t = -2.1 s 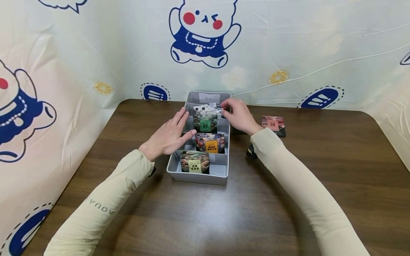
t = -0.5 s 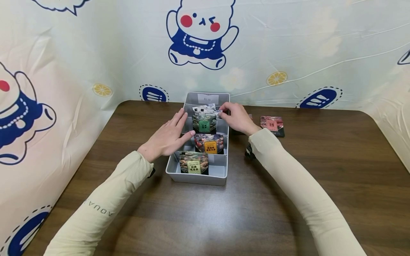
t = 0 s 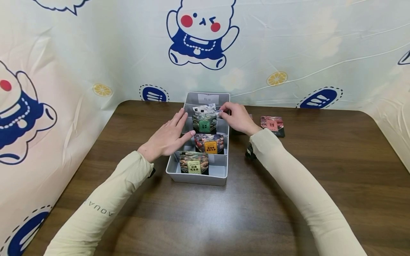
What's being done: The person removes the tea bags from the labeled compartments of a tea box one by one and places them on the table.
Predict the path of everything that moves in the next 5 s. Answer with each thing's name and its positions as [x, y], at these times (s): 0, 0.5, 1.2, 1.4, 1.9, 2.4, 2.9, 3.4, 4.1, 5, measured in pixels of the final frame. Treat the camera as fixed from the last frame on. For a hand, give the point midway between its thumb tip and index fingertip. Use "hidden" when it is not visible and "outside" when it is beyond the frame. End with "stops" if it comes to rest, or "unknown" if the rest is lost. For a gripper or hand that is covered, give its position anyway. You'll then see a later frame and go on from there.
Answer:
white and black tea bag: [212, 111] [212, 111] [216, 112] [217, 112] [217, 109] [221, 102] [226, 97] [230, 98] [243, 102] [258, 111]
right hand: [213, 112] [214, 112] [218, 108] [220, 107] [223, 104] [229, 98] [235, 94] [239, 95] [251, 96] [263, 101]

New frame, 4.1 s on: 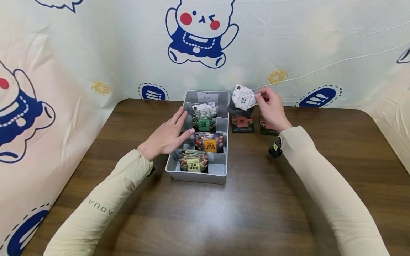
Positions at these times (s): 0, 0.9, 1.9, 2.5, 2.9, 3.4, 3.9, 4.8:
white and black tea bag: [242, 101] [258, 110] [272, 112] [285, 114] [294, 117] [299, 120] [300, 124] [300, 127]
right hand: [250, 94] [263, 100] [277, 101] [291, 104] [299, 107] [304, 109] [304, 113] [306, 116]

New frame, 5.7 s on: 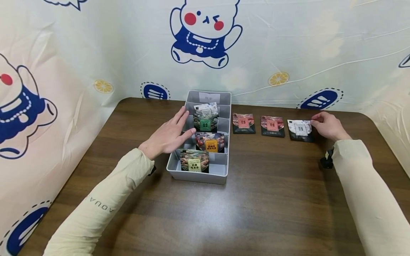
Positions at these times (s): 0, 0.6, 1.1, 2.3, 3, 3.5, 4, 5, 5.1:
right hand: [308, 119] [308, 120] [302, 114] [226, 106] [210, 105] [208, 105] [211, 109] [215, 104] [216, 103]

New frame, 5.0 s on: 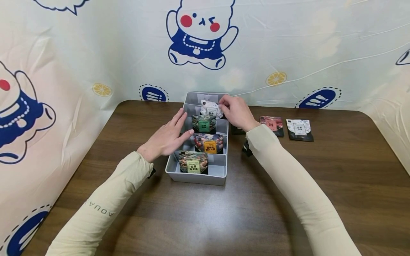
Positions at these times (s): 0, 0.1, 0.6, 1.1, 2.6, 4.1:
white and black tea bag: [211, 110] [211, 110] [218, 104] [228, 102] [245, 115] [245, 143]
right hand: [213, 105] [214, 104] [224, 97] [236, 96] [251, 105] [247, 132]

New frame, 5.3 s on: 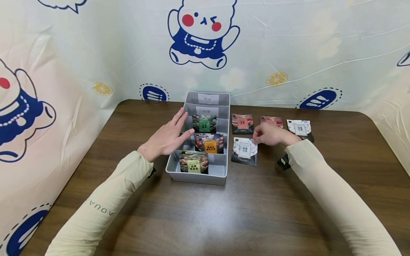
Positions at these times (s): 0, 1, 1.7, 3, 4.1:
right hand: [249, 142] [250, 139] [248, 135] [213, 120] [206, 118]

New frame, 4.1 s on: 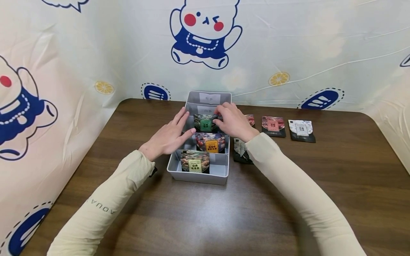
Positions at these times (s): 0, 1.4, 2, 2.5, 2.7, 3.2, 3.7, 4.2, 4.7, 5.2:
green-label tea bag: [206, 124] [205, 125] [206, 125] [207, 125] [207, 125] [212, 123] [216, 120] [219, 116] [225, 117] [231, 120]
right hand: [208, 118] [207, 122] [208, 123] [210, 124] [210, 124] [214, 119] [219, 113] [224, 109] [229, 108] [236, 111]

